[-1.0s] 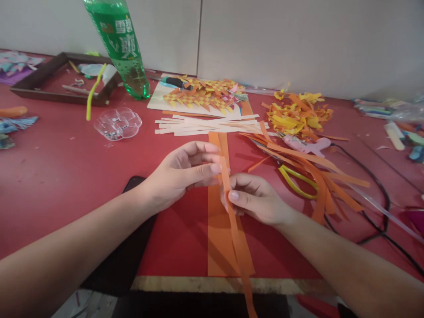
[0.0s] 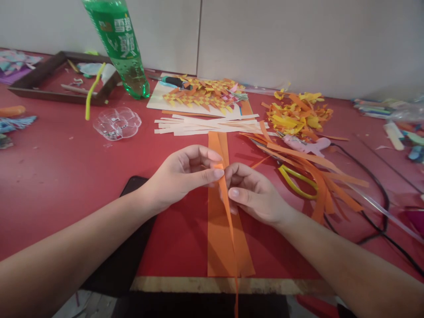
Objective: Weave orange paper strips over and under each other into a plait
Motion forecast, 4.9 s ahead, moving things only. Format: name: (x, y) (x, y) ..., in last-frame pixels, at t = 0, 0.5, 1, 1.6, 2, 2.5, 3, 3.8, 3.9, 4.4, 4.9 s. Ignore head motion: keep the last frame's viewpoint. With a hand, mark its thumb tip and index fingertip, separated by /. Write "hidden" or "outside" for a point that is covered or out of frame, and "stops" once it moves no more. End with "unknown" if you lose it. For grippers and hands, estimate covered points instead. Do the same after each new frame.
long orange paper strip: (229, 219) (234, 227) (236, 228) (233, 233) (234, 233) (233, 232) (234, 230) (232, 229) (232, 229) (233, 226) (236, 226)
left hand: (225, 172)/(219, 164) (230, 188)/(222, 173) (231, 190)/(223, 189) (233, 202)/(225, 196) (232, 201)/(225, 196) (232, 197)/(223, 194) (233, 193)/(226, 193) (233, 190)/(222, 190) (232, 188)/(221, 189) (231, 188)/(220, 190) (228, 181)/(219, 187)
right hand: (227, 190)/(228, 181) (229, 179)/(230, 184) (226, 184)/(228, 184) (227, 191)/(232, 194) (226, 192)/(232, 194) (227, 189)/(232, 193) (230, 184)/(234, 190) (228, 184)/(235, 189) (229, 183)/(235, 189) (229, 184)/(235, 189) (229, 179)/(237, 188)

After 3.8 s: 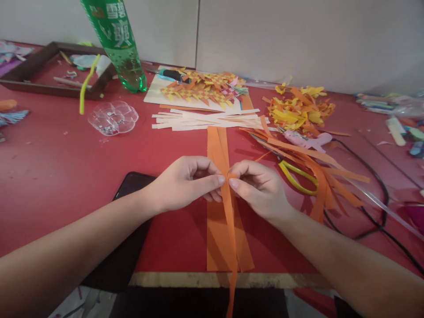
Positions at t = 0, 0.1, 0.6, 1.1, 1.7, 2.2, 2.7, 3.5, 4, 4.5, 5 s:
long orange paper strip: (231, 224) (231, 225) (232, 222) (235, 222) (232, 220) (236, 218) (233, 216) (236, 214) (232, 213) (236, 212) (230, 209)
left hand: (232, 186)/(221, 185) (231, 184)/(220, 185) (230, 184)/(219, 186) (228, 177)/(218, 183) (230, 180)/(217, 186) (228, 174)/(221, 183) (228, 179)/(221, 185) (230, 178)/(223, 184) (234, 189)/(220, 189) stops

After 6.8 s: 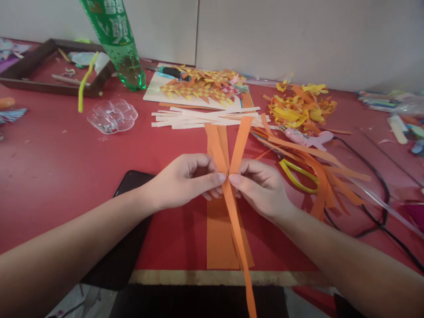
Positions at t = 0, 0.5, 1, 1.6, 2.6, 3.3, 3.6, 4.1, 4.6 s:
long orange paper strip: (231, 203) (226, 200) (228, 198) (226, 195) (225, 191) (230, 191) stops

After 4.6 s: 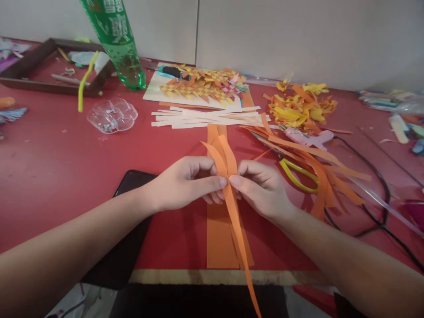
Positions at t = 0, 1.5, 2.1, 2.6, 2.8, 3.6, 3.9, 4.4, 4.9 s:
long orange paper strip: (229, 188) (231, 189) (230, 181) (228, 179) (229, 178) (230, 176) (231, 178) (229, 172) (228, 172)
left hand: (230, 180)/(223, 189) (234, 188)/(228, 192) (234, 173)/(227, 186) (234, 181)/(220, 189) (231, 179)/(219, 186) (235, 184)/(221, 190) (237, 188)/(234, 195) (231, 181)/(222, 190) (230, 181)/(230, 188)

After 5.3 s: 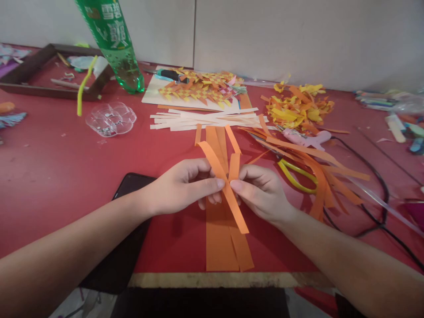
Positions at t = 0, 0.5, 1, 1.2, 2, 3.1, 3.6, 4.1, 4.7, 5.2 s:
long orange paper strip: (225, 173) (225, 170) (224, 170) (223, 171) (222, 171) (224, 168) (223, 167) (224, 166) (221, 163) (223, 161)
left hand: (231, 186)/(227, 188) (234, 191)/(226, 193) (233, 192)/(227, 187) (230, 193)/(227, 190) (225, 193)/(222, 198) (229, 194)/(224, 199) (228, 189)/(220, 196) (230, 191)/(223, 199) (231, 186)/(219, 194) (233, 197)/(216, 199)
right hand: (230, 183)/(238, 193) (232, 175)/(235, 185) (228, 189)/(236, 196) (228, 188)/(233, 195) (223, 197)/(233, 197) (229, 185)/(234, 193) (228, 186)/(232, 195) (232, 179)/(234, 190) (230, 178)/(238, 193) (229, 185)/(238, 198)

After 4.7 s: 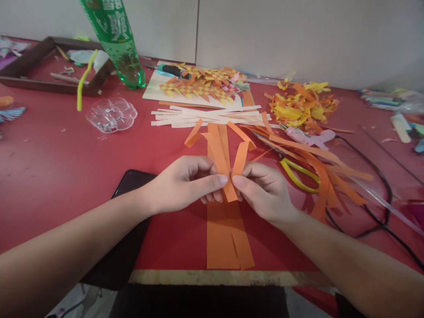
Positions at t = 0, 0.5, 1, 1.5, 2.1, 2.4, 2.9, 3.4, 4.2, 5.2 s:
long orange paper strip: (224, 161) (225, 159) (226, 159) (223, 157) (229, 155) (218, 156) (206, 160) (247, 161) (248, 190) hidden
left hand: (234, 185)/(221, 192) (236, 195)/(218, 197) (233, 188)/(224, 196) (227, 178)/(220, 189) (233, 207)/(224, 204) (235, 182)/(226, 167) (196, 127)/(190, 133) (200, 144)/(195, 142) (214, 155)/(211, 146) (200, 142)/(211, 140)
right hand: (233, 177)/(240, 192) (232, 183)/(240, 196) (236, 177)/(240, 188) (236, 178)/(240, 189) (229, 188)/(241, 187) (219, 202)/(230, 193) (245, 194)/(251, 193) (326, 178)/(325, 178) (242, 187)/(241, 168) unknown

